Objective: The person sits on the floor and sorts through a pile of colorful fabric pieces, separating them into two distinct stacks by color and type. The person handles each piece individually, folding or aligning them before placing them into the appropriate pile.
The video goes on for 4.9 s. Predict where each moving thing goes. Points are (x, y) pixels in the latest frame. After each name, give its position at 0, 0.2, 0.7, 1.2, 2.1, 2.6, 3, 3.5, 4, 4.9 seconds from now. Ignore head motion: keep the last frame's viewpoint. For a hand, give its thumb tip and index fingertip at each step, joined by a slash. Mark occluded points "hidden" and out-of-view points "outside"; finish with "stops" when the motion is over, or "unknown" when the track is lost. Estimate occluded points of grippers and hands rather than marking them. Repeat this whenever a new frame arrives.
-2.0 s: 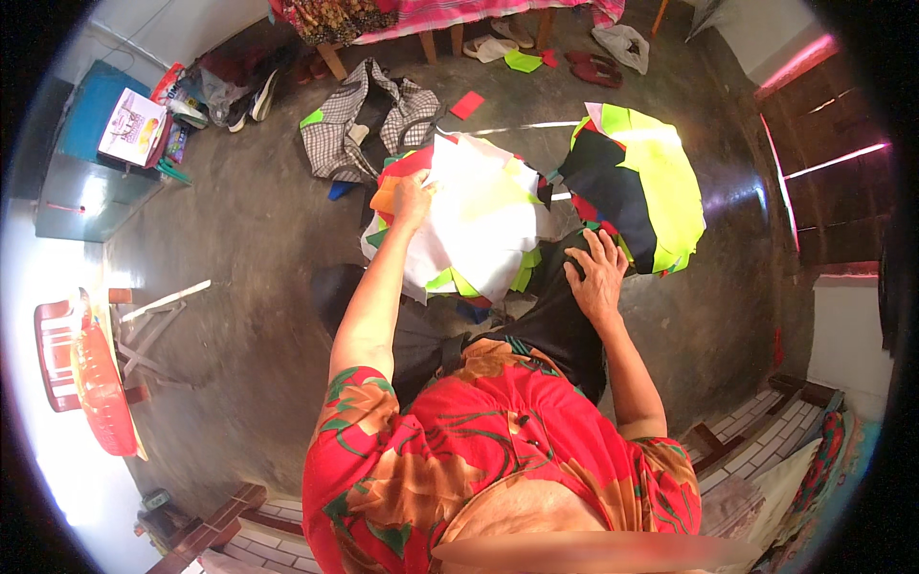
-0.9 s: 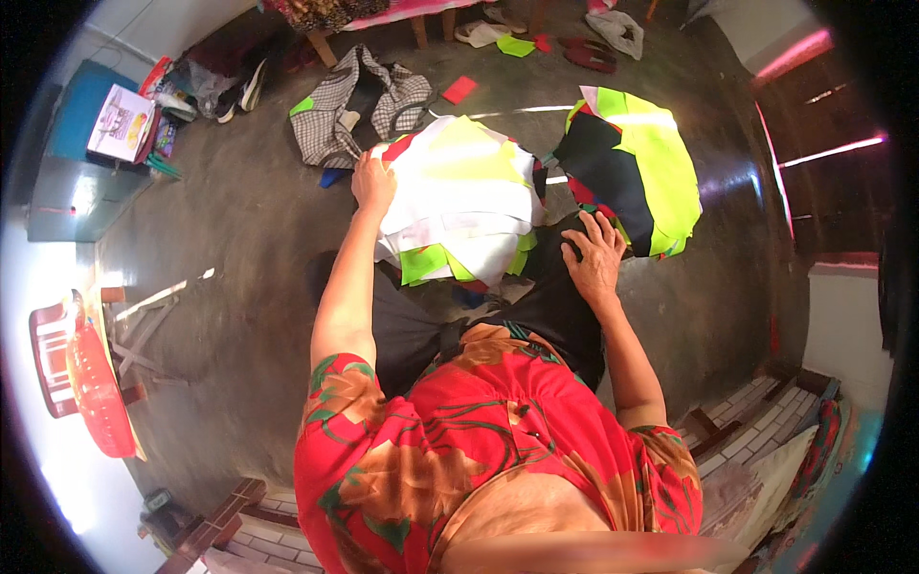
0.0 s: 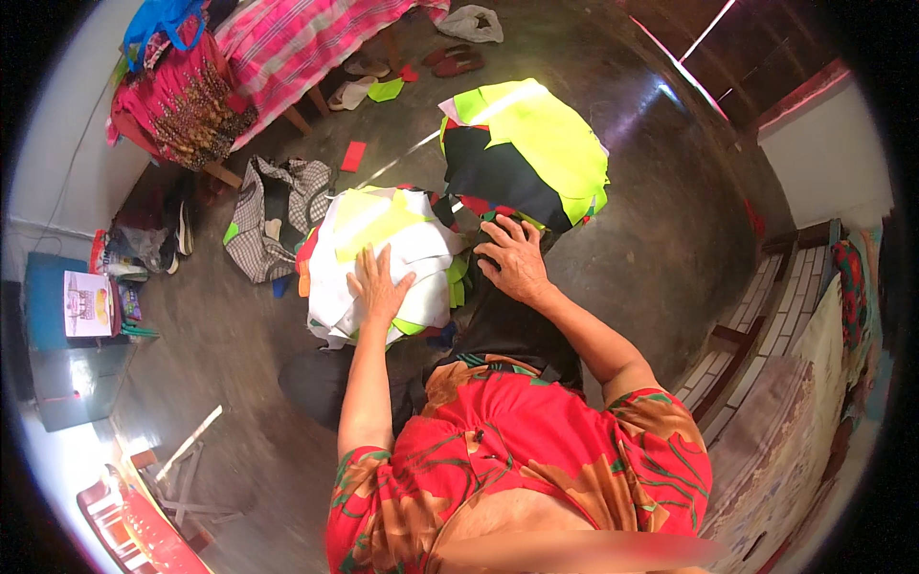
neon yellow-green fabric piece: (564, 152) (564, 152) (564, 152) (566, 147) (436, 212) (421, 234) (422, 247) (415, 248) stops
neon yellow-green fabric piece: (514, 115) (514, 115) (514, 115) (514, 115) (514, 115) (514, 115) (514, 115) (514, 115) (515, 111) (448, 221)
left hand: (412, 278)/(385, 246) (420, 293)/(391, 251) (419, 292)/(389, 249) (362, 305)/(340, 285) (312, 369)/(293, 362) stops
right hand: (485, 264)/(483, 251) (486, 262)/(484, 248) (536, 183)/(549, 162) (539, 171)/(544, 163) (425, 245)/(424, 242) (420, 299)/(406, 264) (421, 277)/(411, 250) (524, 127)/(521, 113) (518, 121)/(514, 117) (472, 211)/(466, 211)

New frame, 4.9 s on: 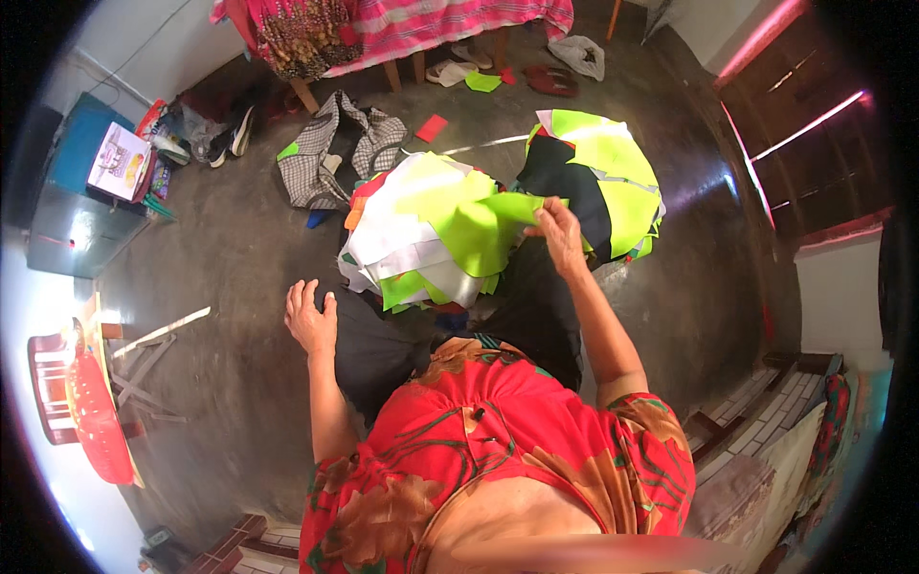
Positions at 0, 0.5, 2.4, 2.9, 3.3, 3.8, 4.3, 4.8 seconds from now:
neon yellow-green fabric piece: (511, 212) (476, 257) (396, 194) stops
neon yellow-green fabric piece: (630, 214) (630, 214) (630, 214) (636, 202) (549, 228) (449, 288) (335, 259) (369, 243)
left hand: (330, 297)/(315, 283) (445, 281)/(477, 285) (416, 273)/(405, 244) (416, 274)/(406, 243) (434, 275)/(427, 260) (402, 275)/(416, 262) (302, 258)/(305, 239) (419, 251)/(394, 227)
right hand: (538, 211)/(533, 209) (464, 298)/(461, 287) (577, 235)/(584, 228) (623, 211)/(626, 213) (571, 224)/(563, 222) (488, 274)/(483, 268) (541, 257)/(549, 240) (535, 265)/(538, 250)

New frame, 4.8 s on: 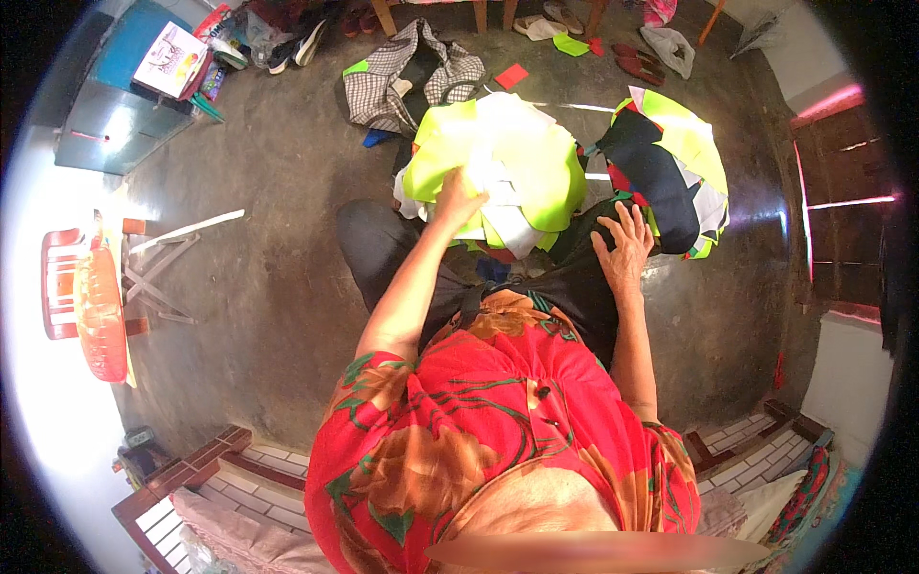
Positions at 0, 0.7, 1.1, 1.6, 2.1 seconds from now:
neon yellow-green fabric piece: (438, 168) (453, 157) stops
left hand: (487, 190)/(466, 159) (485, 219)/(477, 186) (477, 228)/(475, 191) stops
right hand: (602, 236)/(609, 221) (597, 235)/(605, 220) (607, 235)/(613, 221) (696, 185)/(706, 175) (689, 172)/(692, 170)

